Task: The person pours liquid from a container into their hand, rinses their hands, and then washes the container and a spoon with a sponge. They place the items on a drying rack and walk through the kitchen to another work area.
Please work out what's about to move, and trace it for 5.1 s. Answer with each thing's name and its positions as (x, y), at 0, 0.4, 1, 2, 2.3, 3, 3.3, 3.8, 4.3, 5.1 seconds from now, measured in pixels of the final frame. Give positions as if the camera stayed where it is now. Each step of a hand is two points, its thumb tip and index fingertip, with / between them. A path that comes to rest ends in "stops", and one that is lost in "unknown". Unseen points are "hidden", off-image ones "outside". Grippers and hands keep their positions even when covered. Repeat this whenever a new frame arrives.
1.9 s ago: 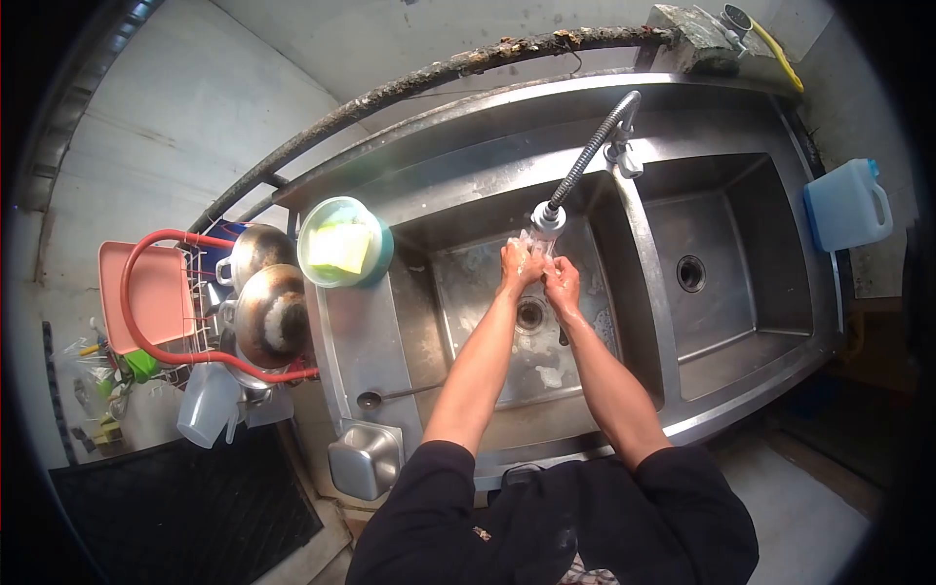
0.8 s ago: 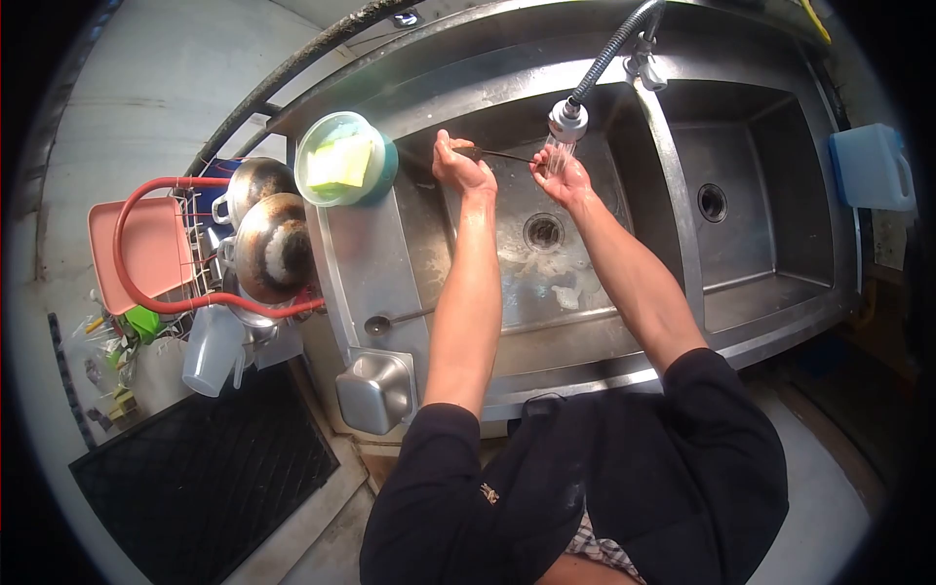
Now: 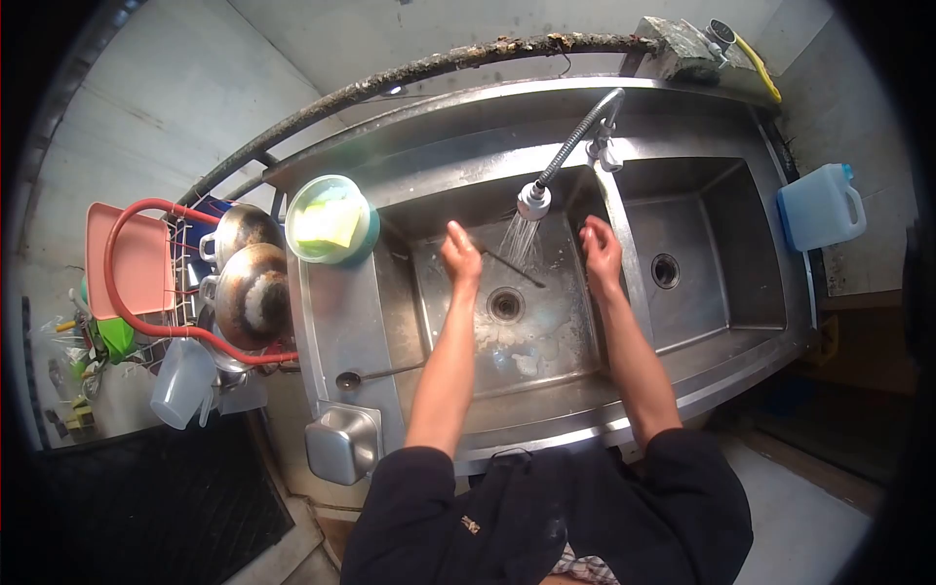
thin metal utensil with black handle: (505, 263) (307, 373) (346, 539) (222, 488) (188, 473) (59, 379) hidden hidden hidden hidden
long-handled metal spoon: (386, 373) (386, 373) (372, 382) (233, 480) (208, 466) (61, 367) hidden hidden hidden hidden
square stainless steel container: (342, 443) (342, 443) (342, 443) (342, 443) (342, 443) (342, 443) (342, 443) (340, 442) (238, 448) (169, 346)
metal faucet handle: (608, 155) (608, 153) (544, 191) (544, 191) (544, 191) (544, 191) (544, 191) (544, 191) (544, 191) hidden
left hand: (457, 224)/(469, 244) (303, 396)/(277, 389) (340, 542)/(342, 545) (211, 484)/(219, 480) (174, 470)/(180, 467) (59, 378)/(60, 377) (76, 348)/(77, 346) (85, 450)/(84, 448) (157, 458)/(163, 466) (296, 526)/(301, 530)
right hand: (588, 229)/(591, 219) (611, 150)/(601, 149) (377, 395)/(367, 383) (225, 495)/(221, 491) (203, 467)/(197, 464) (246, 479)/(249, 472) (292, 509)/(301, 506) (279, 464)/(311, 468) (204, 486)/(185, 451) (166, 373)/(142, 348)

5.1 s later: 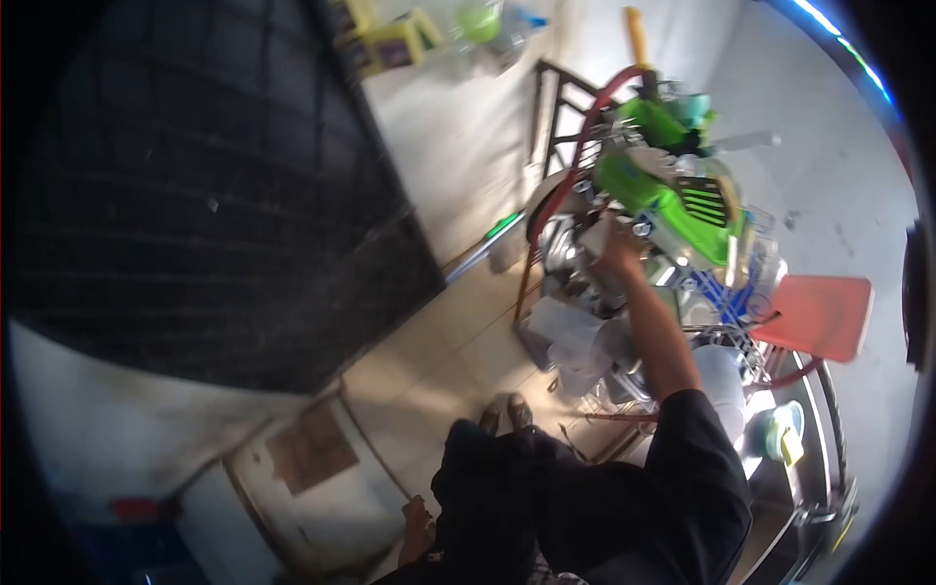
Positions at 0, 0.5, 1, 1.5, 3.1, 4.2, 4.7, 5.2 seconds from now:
left hand: (425, 493)/(427, 502) (446, 538)/(452, 541) (334, 543)/(336, 541) (334, 522)/(336, 518) (183, 566)/(188, 567) outside unknown
right hand: (592, 266)/(615, 212) (519, 267)/(524, 260) (313, 417)/(315, 410) (191, 501)/(191, 495) (142, 511)/(142, 508) outside unknown

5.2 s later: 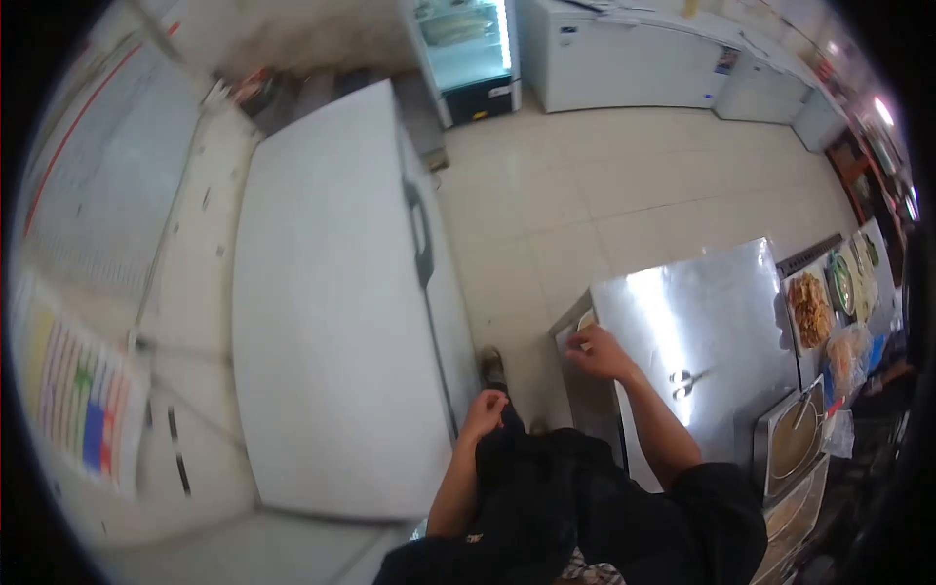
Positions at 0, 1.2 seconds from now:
left hand: (507, 399)/(504, 397) (562, 128)/(565, 128)
right hand: (574, 350)/(574, 339) (697, 142)/(696, 146)

